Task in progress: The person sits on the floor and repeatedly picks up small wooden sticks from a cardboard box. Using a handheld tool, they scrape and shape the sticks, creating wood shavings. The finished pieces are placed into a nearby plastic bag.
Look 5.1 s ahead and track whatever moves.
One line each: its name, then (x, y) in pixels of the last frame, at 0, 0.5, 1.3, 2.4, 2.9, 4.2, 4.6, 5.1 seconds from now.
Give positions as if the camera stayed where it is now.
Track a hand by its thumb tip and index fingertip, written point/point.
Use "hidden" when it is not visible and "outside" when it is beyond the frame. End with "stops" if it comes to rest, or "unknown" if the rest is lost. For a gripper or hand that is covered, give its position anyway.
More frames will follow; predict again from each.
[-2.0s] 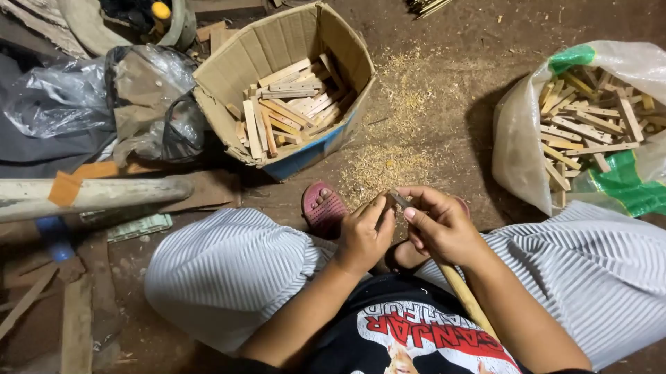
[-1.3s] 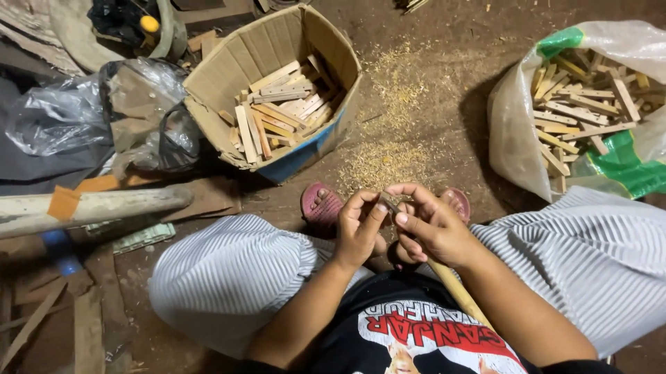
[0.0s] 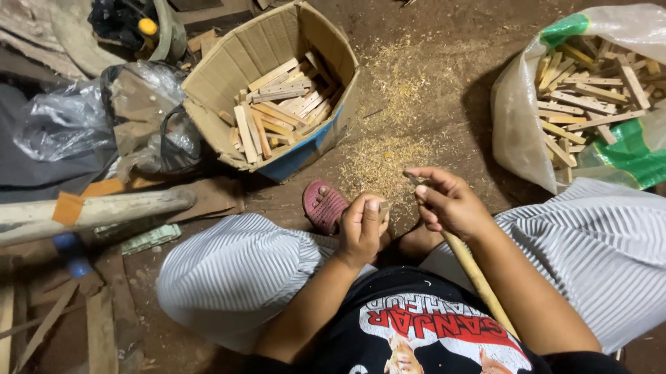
carving knife with long bamboo handle: (461, 252) (438, 267) (477, 256) (462, 268) (474, 257) (453, 262) (452, 264) (449, 269)
small wooden stick: (381, 215) (373, 217) (410, 232) (394, 203) (399, 210) (387, 205) stops
left hand: (370, 200)/(387, 206) (361, 199)/(373, 211) (413, 232)/(416, 211) (399, 203)/(398, 183) (415, 201)/(412, 183) (383, 190)/(394, 188) (387, 193)/(395, 197) (377, 196)/(392, 203)
right hand: (421, 191)/(409, 175) (396, 219)/(384, 200) (418, 201)/(419, 170) (416, 207)/(407, 180) (435, 192)/(424, 172) (412, 207)/(399, 182) (409, 207)/(394, 187) (406, 216)/(393, 189)

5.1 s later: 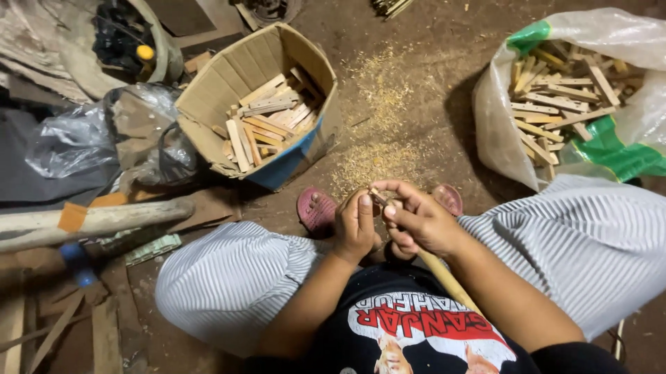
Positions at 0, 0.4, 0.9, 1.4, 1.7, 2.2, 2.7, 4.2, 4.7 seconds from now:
carving knife with long bamboo handle: (432, 262) (460, 245) (588, 236) (528, 244) (521, 233) (449, 251) (446, 274) (441, 269) (440, 270)
small wooden stick: (373, 208) (387, 205) (542, 134) hidden hidden hidden hidden hidden hidden
small wooden stick: hidden hidden hidden hidden (272, 65) (371, 217) (382, 212) (375, 220) (381, 216)
left hand: (361, 195)/(377, 202) (382, 191)/(400, 209) (360, 140)/(372, 129) (299, 77)/(289, 66) (236, 50)/(237, 42) (352, 189)/(357, 181) (384, 217)/(382, 190) (380, 207)/(375, 204) (372, 204)/(379, 199)
right hand: (389, 213)/(377, 188) (422, 182)/(415, 158) (590, 122)/(617, 95) (500, 179)/(493, 147) (510, 164)/(495, 142) (408, 197)/(399, 182) (398, 219)/(389, 191) stops

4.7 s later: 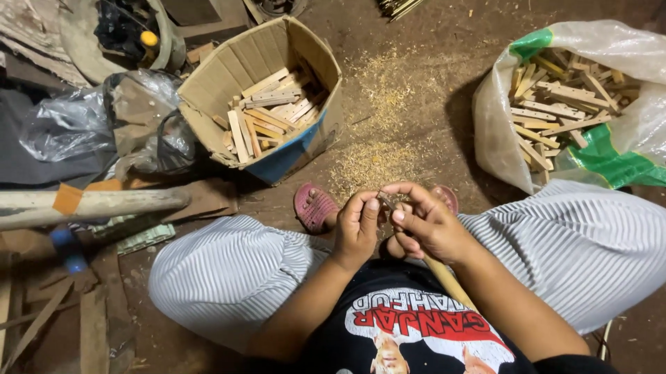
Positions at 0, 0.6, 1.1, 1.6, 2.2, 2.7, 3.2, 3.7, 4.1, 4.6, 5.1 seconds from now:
carving knife with long bamboo handle: (436, 267) (460, 256) (452, 257) (456, 245) (451, 261) (450, 262) (437, 262) stops
small wooden stick: (380, 212) (377, 212) (370, 214) (407, 206) (377, 200) (381, 203) (378, 205) (379, 208) (380, 199) stops
left hand: (372, 200)/(378, 195) (367, 203)/(387, 212) (358, 195)/(381, 216) (388, 206)/(409, 219) (383, 204)/(380, 181) (384, 205)/(387, 188) (384, 197)/(383, 190) (392, 204)/(381, 197) (382, 196)/(380, 188) (382, 199)/(380, 197) (369, 192)/(385, 193)
right hand: (396, 216)/(386, 191) (426, 195)/(416, 175) (420, 197)/(411, 176) (416, 195)/(411, 182) (412, 204)/(404, 181) (409, 201)/(400, 184) (400, 211)/(389, 185) (401, 212)/(389, 192) (403, 211)/(394, 185) (400, 214)/(387, 193) (402, 214)/(392, 187)

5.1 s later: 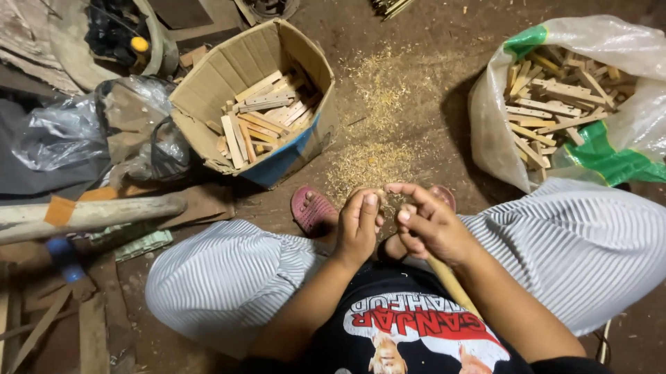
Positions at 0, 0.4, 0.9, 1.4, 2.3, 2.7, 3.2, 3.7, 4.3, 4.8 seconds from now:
carving knife with long bamboo handle: (438, 267) (438, 270) (455, 261) (530, 256) (506, 242) (487, 241) (485, 245) (438, 272) stops
small wooden stick: hidden hidden hidden hidden hidden hidden (240, 125) (371, 210) (377, 219) (378, 208)
left hand: (368, 195)/(383, 195) (377, 199)/(387, 203) (375, 206)/(390, 213) (384, 187)/(399, 194) (287, 132)/(284, 126) (308, 138)/(303, 138) (207, 120)/(202, 106) (376, 208)/(376, 189) (382, 217)/(381, 206) (376, 205)/(384, 197)
right hand: (400, 217)/(390, 189) (398, 219)/(388, 194) (423, 203)/(413, 173) (526, 174)/(513, 156) (490, 180)/(475, 165) (467, 177)/(457, 162) (466, 181)/(454, 163) (394, 215)/(387, 186) (396, 219)/(387, 197) (401, 221)/(391, 192)

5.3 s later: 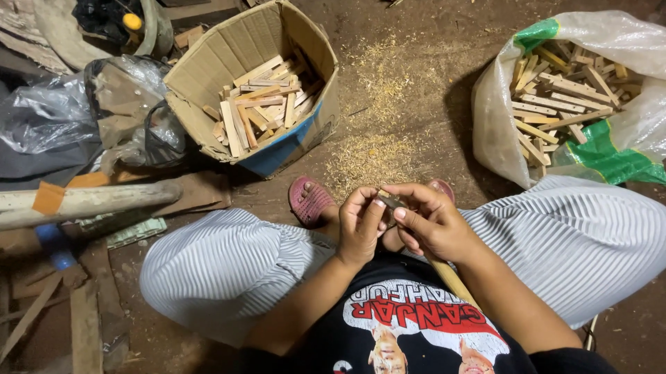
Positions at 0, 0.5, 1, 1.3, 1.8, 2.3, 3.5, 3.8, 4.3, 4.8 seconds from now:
carving knife with long bamboo handle: (441, 267) (438, 268) (457, 256) (437, 265) (451, 261) (437, 268) (463, 257) (446, 266) (456, 258) (440, 265)
small wooden stick: (378, 208) (382, 205) (384, 205) (384, 202) (385, 208) (380, 213) (396, 210) (387, 203) (390, 203) (381, 200)
left hand: (382, 199)/(385, 199) (384, 203)/(378, 202) (376, 196)/(386, 196) (379, 198)/(389, 197) (384, 203)/(392, 207) (372, 202)/(381, 213) (399, 204)/(402, 192) (392, 198)/(391, 194) (395, 201)/(399, 193) (383, 194)/(383, 189)
right hand: (398, 214)/(385, 191) (399, 219)/(387, 190) (426, 198)/(415, 176) (401, 217)/(389, 188) (412, 205)/(399, 184) (400, 218)/(388, 195) (428, 188)/(418, 168) (403, 211)/(397, 183) (419, 198)/(409, 181) (401, 212)/(392, 184)

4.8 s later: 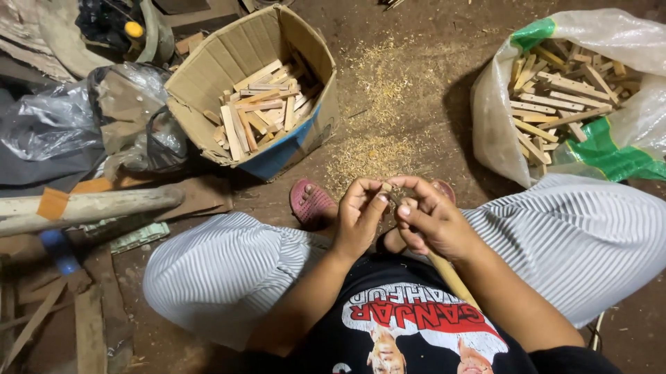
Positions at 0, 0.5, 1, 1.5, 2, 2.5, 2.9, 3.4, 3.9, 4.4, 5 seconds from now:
carving knife with long bamboo handle: (440, 264) (463, 250) (438, 264) (450, 265) (465, 256) (440, 265) (462, 248) (465, 250) (539, 255) (500, 244) (486, 241)
small wooden stick: (381, 199) (381, 208) (384, 201) (390, 201) (387, 204) (382, 212) (381, 210) (378, 207) (555, 131) hidden hidden
left hand: (382, 194)/(383, 188) (388, 204)/(389, 201) (379, 195)/(388, 196) (388, 196)/(394, 199) (380, 200)/(394, 206) (372, 198)/(384, 209) (371, 197)/(389, 220) (372, 180)/(398, 186) (513, 120)/(518, 112) (264, 123)/(262, 113) (298, 159)/(296, 151)
right hand: (401, 211)/(391, 183) (431, 186)/(422, 166) (398, 214)/(388, 186) (415, 210)/(405, 182) (434, 193)/(424, 173) (400, 215)/(391, 195) (429, 185)/(422, 166) (431, 185)/(425, 163) (529, 177)/(512, 156) (476, 180)/(458, 167) (455, 175)/(446, 158)

